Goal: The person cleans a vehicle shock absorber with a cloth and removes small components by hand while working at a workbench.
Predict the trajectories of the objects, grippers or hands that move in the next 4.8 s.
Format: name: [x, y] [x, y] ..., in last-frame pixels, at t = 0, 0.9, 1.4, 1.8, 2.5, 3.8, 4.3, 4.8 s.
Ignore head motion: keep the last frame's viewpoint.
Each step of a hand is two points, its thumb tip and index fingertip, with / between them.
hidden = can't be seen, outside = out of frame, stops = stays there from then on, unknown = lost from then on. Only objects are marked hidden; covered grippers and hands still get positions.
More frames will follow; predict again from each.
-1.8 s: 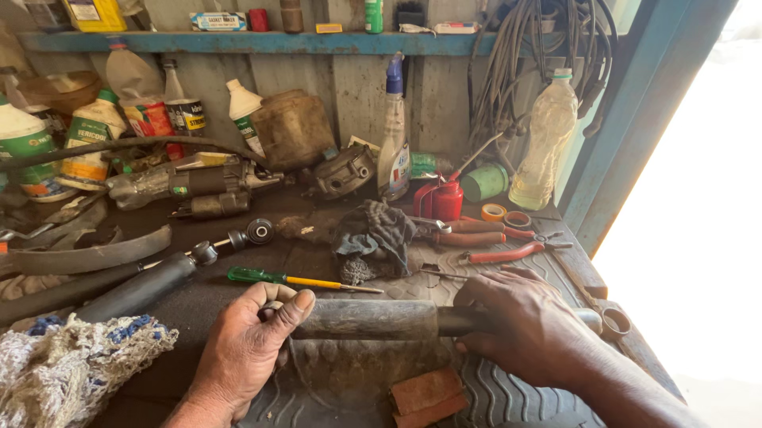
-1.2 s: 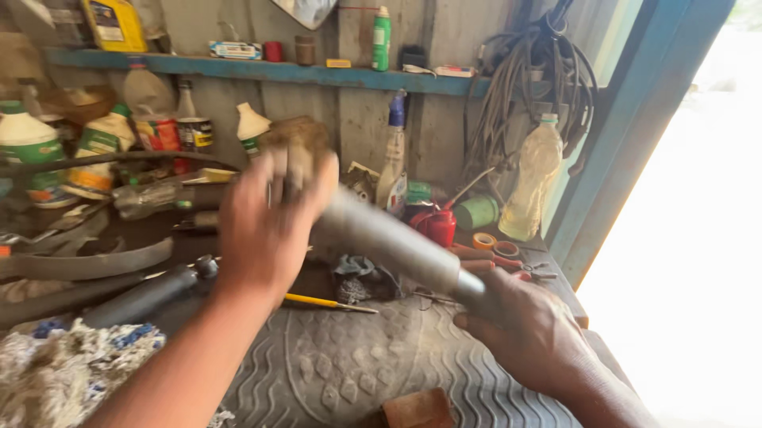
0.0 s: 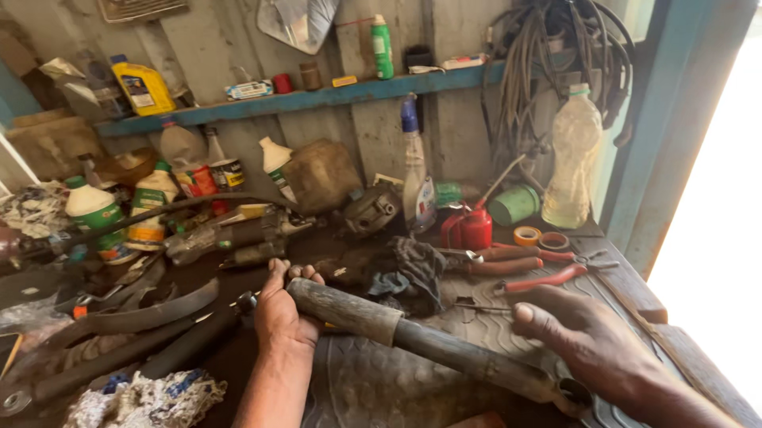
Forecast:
grey metal shock absorber: [419, 340] [372, 353] [374, 355] [393, 356] [416, 355] [430, 310] [429, 304] [429, 299]
left hand: [272, 258]/[286, 267] [254, 272]/[269, 279] [274, 266]/[285, 274] [304, 269]/[315, 277] [341, 265]/[353, 278] [373, 253]/[389, 248] [400, 258]/[385, 236] [388, 260]/[395, 254]
right hand: [523, 310]/[517, 295] [539, 326]/[485, 314] [519, 338]/[481, 318] [532, 345]/[487, 308] [535, 349]/[488, 303] [481, 333]/[449, 368] [450, 346]/[441, 343] unknown

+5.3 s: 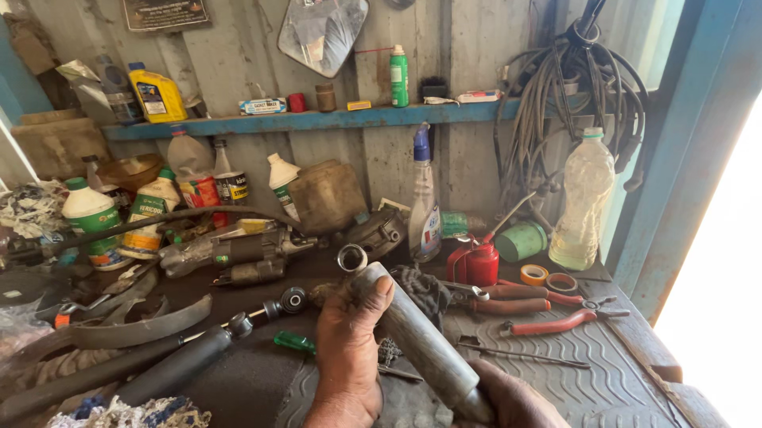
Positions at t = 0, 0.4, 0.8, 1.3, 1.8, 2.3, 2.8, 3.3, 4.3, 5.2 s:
grey metal shock absorber: [419, 342] [430, 358] [416, 356] [403, 364] [396, 366] [388, 368] [384, 369] [381, 372] [376, 376] [375, 376]
left hand: [382, 284]/[377, 276] [424, 317]/[435, 322] [408, 303]/[413, 321] [389, 299]/[394, 312] [377, 298]/[384, 307] [369, 297]/[373, 306] [360, 297]/[365, 307] [352, 296]/[358, 310] [342, 295]/[347, 313] [340, 296]/[343, 303]
right hand: [454, 407]/[445, 361] [445, 413]/[434, 373] outside/[432, 381] outside/[429, 383] outside/[420, 383] outside/[424, 387] outside/[419, 393] outside/[420, 396] outside outside/[435, 403]

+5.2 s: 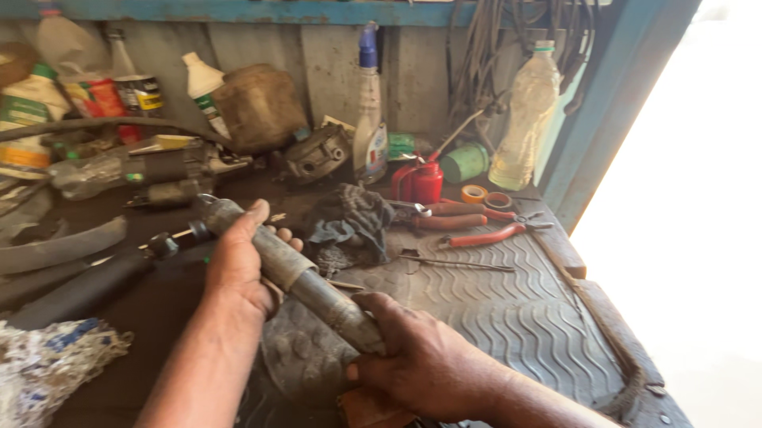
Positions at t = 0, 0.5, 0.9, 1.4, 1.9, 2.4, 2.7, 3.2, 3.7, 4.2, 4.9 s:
grey metal shock absorber: [300, 281] [297, 279] [299, 283] [300, 283] [299, 283] [301, 282] [302, 284] [306, 283] [313, 286] [313, 286] [326, 288]
left hand: [262, 203]/[267, 213] [259, 205]/[263, 216] [255, 205]/[259, 222] [255, 206]/[256, 219] [248, 203]/[254, 223] [250, 202]/[255, 221] [247, 200]/[253, 221] [248, 201]/[256, 221] [251, 198]/[257, 213] [249, 199]/[255, 211] [243, 194]/[262, 214]
right hand: [356, 373]/[360, 300] [358, 376]/[358, 313] [360, 380]/[361, 312] [366, 381]/[363, 315] [369, 379]/[362, 317] [374, 383]/[365, 321] [379, 383]/[366, 321] [392, 386]/[375, 323] [396, 395]/[378, 325] [401, 395]/[382, 328] [420, 368]/[410, 306]

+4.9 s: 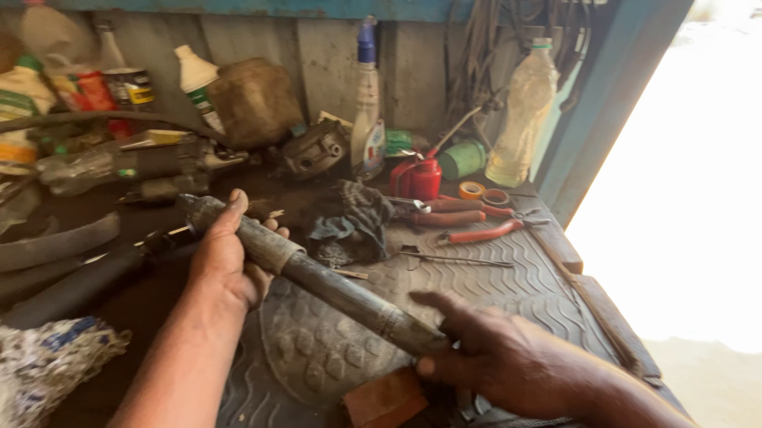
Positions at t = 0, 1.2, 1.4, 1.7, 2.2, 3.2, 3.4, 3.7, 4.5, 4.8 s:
grey metal shock absorber: [324, 283] [308, 288] [311, 289] [307, 292] [298, 284] [296, 269] [304, 270] stops
folded reddish-brown sandpaper: [385, 399] [445, 278] [412, 289] [428, 281] [397, 351] [332, 383] [392, 332] [319, 391] [334, 374] [380, 360]
left hand: [240, 187]/[258, 208] [196, 183]/[245, 199] [225, 187]/[250, 202] [190, 180]/[238, 200] [175, 190]/[245, 192] [286, 196]/[282, 206] [288, 195]/[286, 206] [294, 201]/[290, 209] stops
right hand: [421, 364]/[410, 302] [441, 274]/[436, 287] [421, 292]/[408, 284] [428, 293]/[418, 282] [398, 385]/[391, 377] [369, 370]/[337, 375] [401, 329]/[375, 330] [375, 377]/[338, 382] [381, 365]/[346, 366] [397, 350]/[380, 347]

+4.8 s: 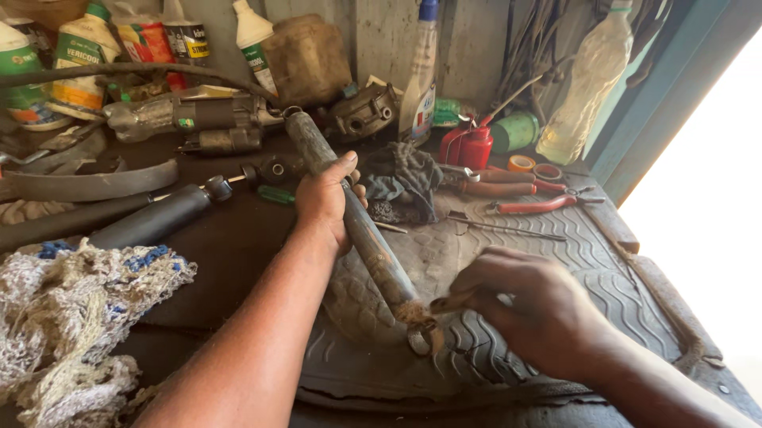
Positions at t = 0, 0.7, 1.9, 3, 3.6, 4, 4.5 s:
folded reddish-brown sandpaper: [450, 304] [436, 312] [423, 329] [446, 280] [405, 318] [430, 299] [409, 314]
right hand: [464, 298]/[447, 294] [458, 310]/[452, 304] [446, 318]/[447, 310] [452, 284]/[453, 273] [448, 312]/[423, 311] [462, 301]/[426, 302] [456, 310]/[415, 309]

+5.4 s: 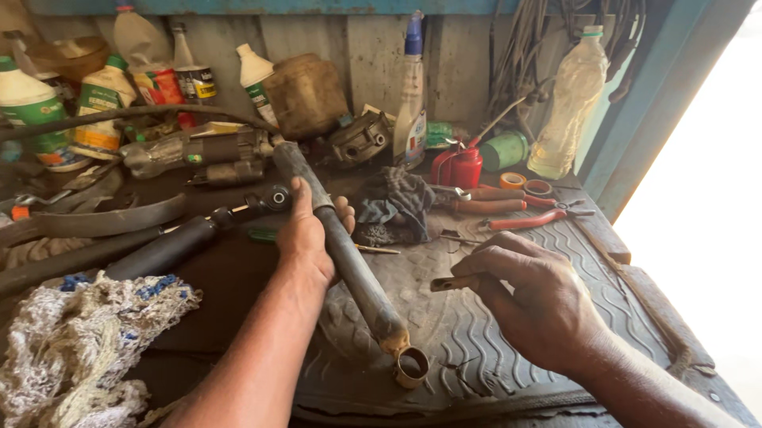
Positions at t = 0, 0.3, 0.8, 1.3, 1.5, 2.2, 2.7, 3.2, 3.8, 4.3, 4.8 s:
folded reddish-brown sandpaper: [451, 284] [376, 362] [374, 365] [374, 375] [421, 338] [426, 298] [413, 331] [426, 325] [413, 338] [423, 360] [418, 351]
left hand: [309, 178]/[328, 196] [337, 185]/[334, 196] [339, 191]/[336, 198] [331, 190]/[334, 198] [322, 184]/[328, 195] [306, 180]/[330, 194] [332, 187]/[334, 194] [324, 186]/[333, 194] [339, 185]/[338, 193] [325, 177]/[330, 184] [324, 183]/[329, 190]
right hand: [470, 281]/[459, 273] [428, 348]/[393, 346] [422, 348]/[389, 350] [431, 361]/[388, 357] [449, 333]/[415, 328] [442, 296]/[429, 289] [442, 330]/[406, 324] [444, 329]/[420, 320] [447, 329]/[422, 325] [451, 336]/[424, 335] [445, 341]/[420, 337]

